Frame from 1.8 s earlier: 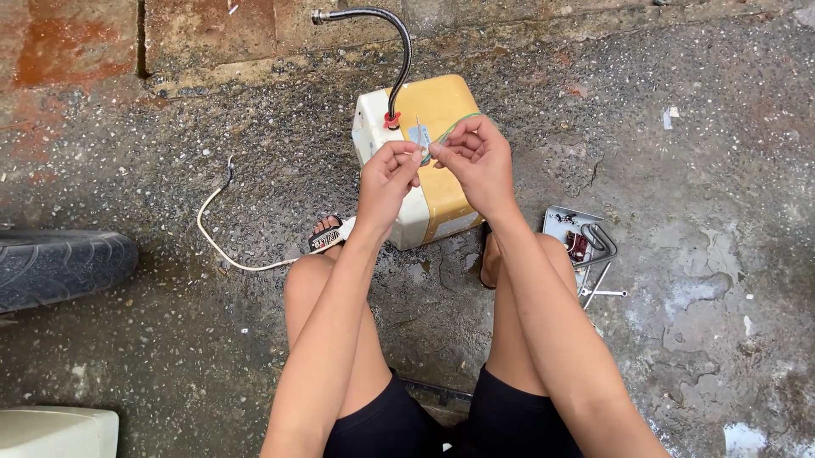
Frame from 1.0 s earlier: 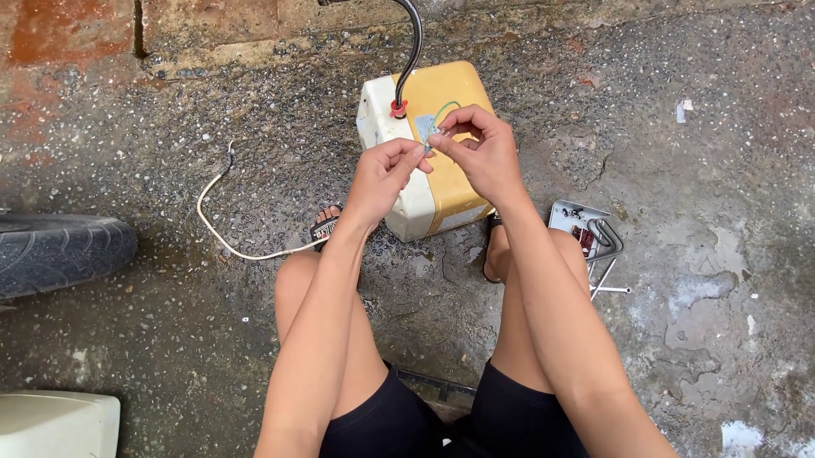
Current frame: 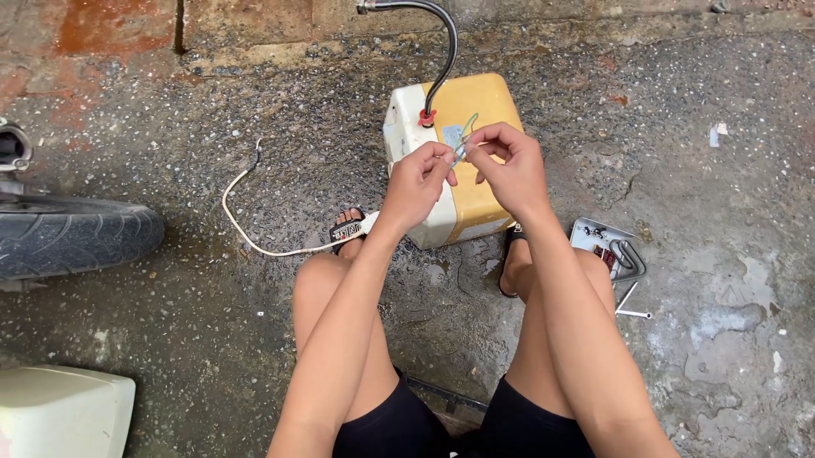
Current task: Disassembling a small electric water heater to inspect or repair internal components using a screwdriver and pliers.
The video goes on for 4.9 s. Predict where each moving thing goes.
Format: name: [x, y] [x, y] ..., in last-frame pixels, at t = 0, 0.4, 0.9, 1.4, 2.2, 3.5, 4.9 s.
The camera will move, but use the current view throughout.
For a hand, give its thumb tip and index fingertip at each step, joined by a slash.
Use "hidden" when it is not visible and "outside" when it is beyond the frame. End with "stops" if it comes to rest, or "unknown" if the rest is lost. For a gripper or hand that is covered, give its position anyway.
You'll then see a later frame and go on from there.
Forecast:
white power cord with inline breaker and green ground wire: [368, 224] [363, 223] [339, 237] [333, 247] [330, 249] [331, 244] [338, 239]
left hand: [448, 159]/[456, 163] [434, 163]/[444, 176] [428, 175]/[436, 172] [429, 176]/[429, 177] [413, 154]/[416, 145] [422, 175]/[430, 173] [447, 188]/[446, 188]
right hand: [468, 151]/[471, 145] [449, 154]/[451, 146] [438, 163]/[438, 158] [450, 162]/[451, 156] [462, 136]/[476, 135] [450, 165]/[460, 171] [471, 172]/[477, 168]

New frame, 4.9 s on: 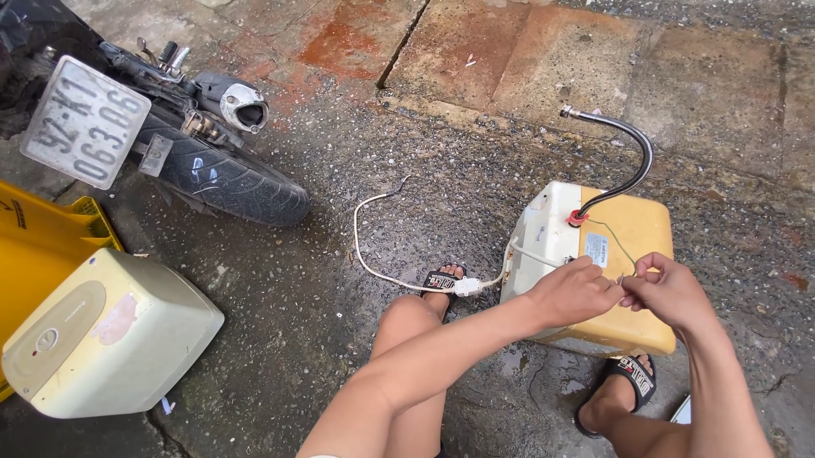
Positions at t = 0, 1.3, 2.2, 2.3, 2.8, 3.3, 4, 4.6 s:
white power cord with inline breaker and green ground wire: [467, 286] [480, 290] [484, 293] [486, 293] [493, 292] [492, 289] [511, 290] [479, 288]
left hand: [604, 291]/[603, 291] [612, 272]/[619, 266] [622, 266]/[625, 270] [617, 252]/[621, 255] [610, 260]/[616, 259] [617, 262]/[629, 263] [636, 249]/[645, 252] [626, 261]/[629, 268]
right hand: [629, 283]/[638, 283] [640, 258]/[634, 260] [635, 256]/[650, 254] [626, 260]/[626, 253] [635, 255]/[632, 259] [637, 256]/[636, 255] [643, 267]/[638, 265] [633, 274]/[632, 268]

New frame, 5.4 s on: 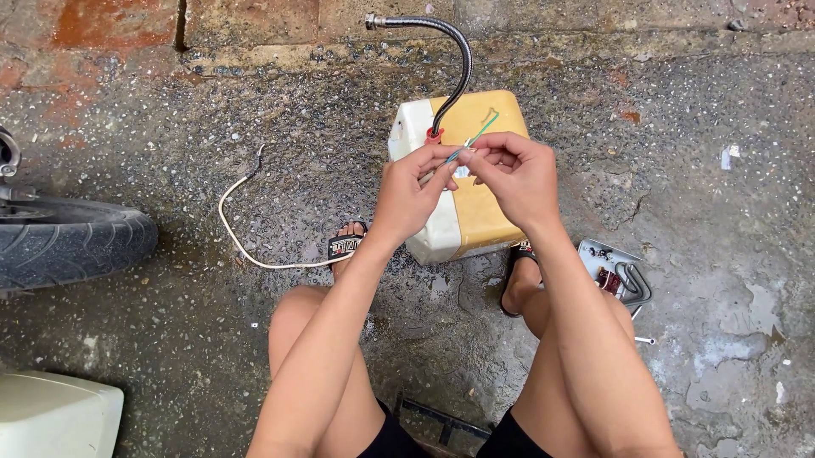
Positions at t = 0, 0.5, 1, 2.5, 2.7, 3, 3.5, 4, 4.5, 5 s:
white power cord with inline breaker and green ground wire: [346, 257] [361, 245] [347, 260] [365, 247] [368, 247] [371, 244] [371, 244] [374, 243] [375, 244] [359, 254]
right hand: [468, 161]/[474, 147] [476, 153]/[480, 140] [476, 148]/[478, 132] [482, 146]/[482, 146] [482, 147]/[481, 145] [482, 150]/[478, 141] [462, 164]/[469, 139] [469, 162]/[472, 147] [468, 156]/[473, 150] [478, 152]/[475, 141]

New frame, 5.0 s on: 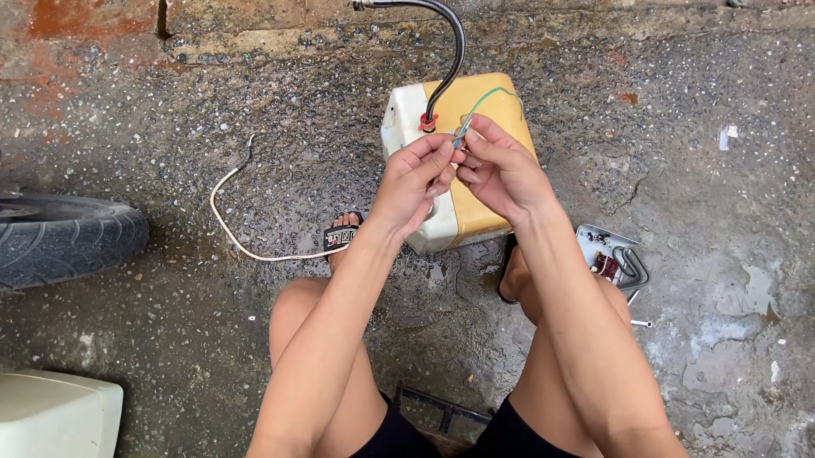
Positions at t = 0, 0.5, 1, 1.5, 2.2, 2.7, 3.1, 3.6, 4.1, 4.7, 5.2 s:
white power cord with inline breaker and green ground wire: [349, 244] [347, 247] [350, 248] [355, 240] [354, 240] [326, 258] [326, 258] [376, 239] [374, 236] [368, 240] [368, 240]
left hand: [448, 141]/[457, 139] [448, 145]/[455, 136] [437, 136]/[444, 119] [449, 155]/[461, 151] [436, 141]/[445, 137] [435, 143]/[449, 149] [435, 148]/[451, 162] [432, 147]/[440, 167] [436, 174]/[435, 189] [430, 191]/[441, 202] [423, 180]/[428, 180]
right hand: [471, 134]/[468, 123] [469, 138]/[466, 129] [461, 140]/[458, 137] [485, 127]/[477, 129] [457, 143]/[455, 142] [458, 142]/[458, 144] [458, 143]/[458, 144] [459, 150]/[456, 153] [450, 170]/[444, 160] [464, 188]/[459, 189] [460, 184]/[452, 185]

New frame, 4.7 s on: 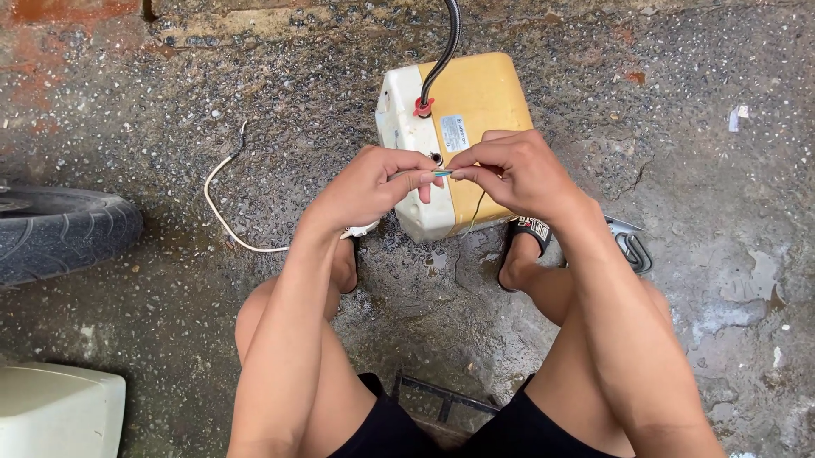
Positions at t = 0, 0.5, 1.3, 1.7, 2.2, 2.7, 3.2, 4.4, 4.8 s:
white power cord with inline breaker and green ground wire: [359, 230] [359, 230] [349, 227] [342, 233] [336, 232] [349, 238] [345, 222] [343, 234] [345, 235]
left hand: [423, 176]/[435, 189] [416, 164]/[421, 164] [341, 175]/[352, 177] [294, 173]/[305, 175] [270, 168]/[280, 168] [306, 166]/[323, 168] [310, 126]/[324, 129] [333, 151]/[341, 150] [390, 162]/[392, 144]
right hand: [460, 173]/[455, 174] [456, 168]/[447, 169] [490, 171]/[479, 172] [489, 171]/[482, 174] [463, 190]/[459, 195] [506, 129]/[505, 118] [528, 117]/[514, 117] [558, 71]/[551, 48] [467, 116]/[461, 96]

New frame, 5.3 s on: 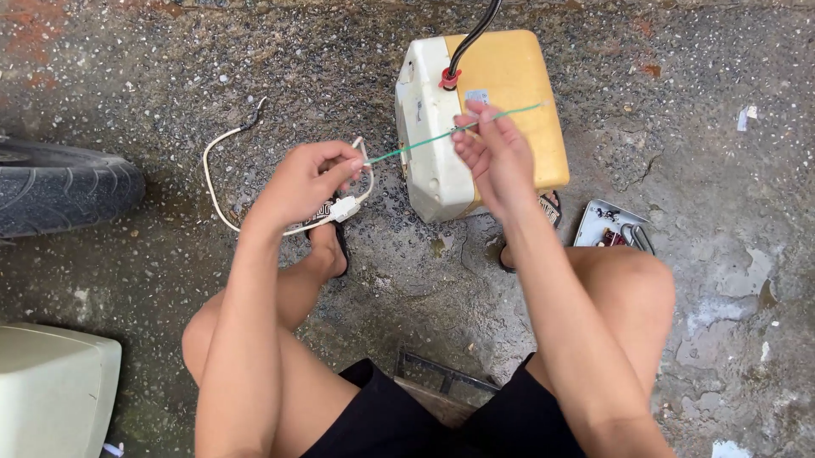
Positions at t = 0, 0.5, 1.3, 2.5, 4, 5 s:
white power cord with inline breaker and green ground wire: [344, 209] [303, 205] [309, 202] [312, 193] [321, 196] [329, 194]
left hand: [355, 167]/[366, 169] [276, 219]/[284, 219] [311, 192]/[316, 195] [323, 181]/[326, 186] [384, 182]/[390, 186] [420, 182]/[421, 185]
right hand: [487, 114]/[471, 102] [385, 189]/[371, 183] [414, 181]/[403, 170] [423, 181]/[410, 173] [420, 184]/[417, 183] [457, 171]/[490, 138]

